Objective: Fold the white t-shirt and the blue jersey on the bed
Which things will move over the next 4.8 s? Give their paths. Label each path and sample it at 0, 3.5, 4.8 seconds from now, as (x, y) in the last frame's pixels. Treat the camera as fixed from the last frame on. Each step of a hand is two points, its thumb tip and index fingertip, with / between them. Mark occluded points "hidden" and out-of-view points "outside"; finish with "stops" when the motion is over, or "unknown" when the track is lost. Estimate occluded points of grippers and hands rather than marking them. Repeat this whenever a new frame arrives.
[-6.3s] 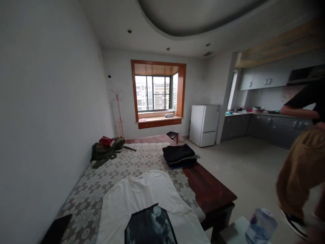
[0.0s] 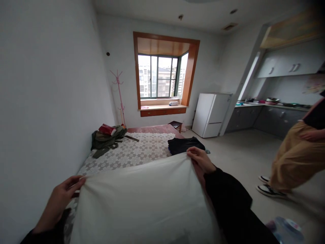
white t-shirt: (145, 203) (140, 192) (140, 191)
left hand: (90, 176)/(88, 178) (92, 195)/(91, 194) unknown
right hand: (186, 154)/(186, 154) (185, 163)/(184, 166) (184, 189)/(183, 187)

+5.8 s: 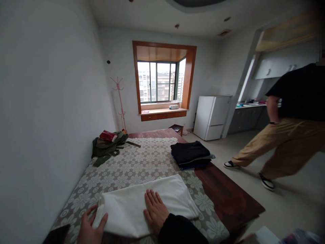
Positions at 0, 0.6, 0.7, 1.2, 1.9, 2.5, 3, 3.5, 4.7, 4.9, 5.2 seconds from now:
white t-shirt: (141, 205) (169, 197) (168, 197) (172, 195) (168, 197) (169, 194) (177, 138) (186, 148) (189, 149) stops
left hand: (109, 205)/(102, 201) (169, 226)/(169, 205) (169, 233)/(167, 207) (173, 209)/(174, 197) (180, 215)/(178, 191) (156, 181)/(158, 180) (153, 178)/(155, 181) (155, 178)/(157, 183) (155, 179)/(158, 183) (156, 179)/(158, 183) (159, 183)/(161, 186)
right hand: (143, 211)/(143, 194) (185, 197)/(180, 178) (187, 199)/(179, 180) (183, 193)/(187, 190) (185, 199)/(179, 184) (182, 183)/(171, 174) (189, 134)/(182, 126) (195, 145)/(188, 136) (176, 169)/(174, 154) (177, 169)/(174, 154) (179, 166)/(173, 154)

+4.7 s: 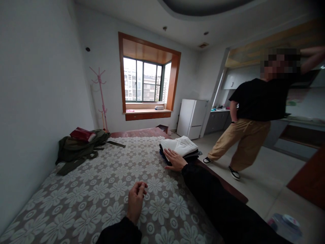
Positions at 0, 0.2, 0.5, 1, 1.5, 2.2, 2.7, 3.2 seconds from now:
left hand: (145, 183)/(147, 188) (146, 183)/(148, 188) (149, 187)/(151, 191) (152, 188)/(153, 193) (152, 188)/(153, 193) (151, 187)/(151, 192) stops
right hand: (166, 169)/(164, 153) (167, 168)/(164, 152) (169, 166)/(163, 153) (172, 165)/(171, 167) (179, 162)/(178, 165) (176, 161)/(177, 162) (173, 155)/(171, 157) unknown

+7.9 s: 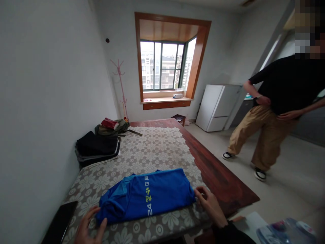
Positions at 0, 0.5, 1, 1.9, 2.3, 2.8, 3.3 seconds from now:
blue jersey: (146, 195) (146, 196) (148, 201) (150, 206) (152, 206) (151, 195) (138, 120)
left hand: (104, 220)/(99, 211) (106, 204)/(106, 206) (109, 201)/(106, 194) (103, 219)/(103, 214) (114, 199)/(114, 199) (107, 175)/(109, 171) (82, 108)/(81, 106)
right hand: (194, 191)/(194, 194) (187, 193)/(181, 182) (184, 179)/(184, 171) (200, 200)/(196, 198) (197, 196)/(192, 192) (193, 164)/(190, 164) (187, 107)/(185, 107)

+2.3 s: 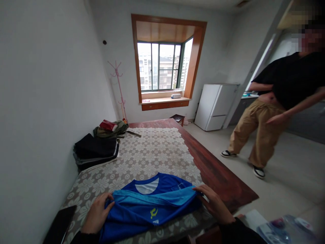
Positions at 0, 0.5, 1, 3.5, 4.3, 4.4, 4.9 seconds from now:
blue jersey: (151, 207) (150, 196) (135, 121) (154, 211) (149, 198) (151, 198) (156, 194)
left hand: (114, 201)/(114, 201) (106, 178)/(108, 173) (79, 110)/(78, 108) (103, 235)/(106, 233) (115, 206)/(115, 205) (122, 213)/(124, 208) (115, 223)/(120, 214)
right hand: (197, 196)/(192, 191) (191, 164)/(189, 164) (185, 107)/(182, 107) (167, 222)/(162, 222) (122, 170)/(123, 171) (131, 171)/(133, 172) (123, 181)/(118, 177)

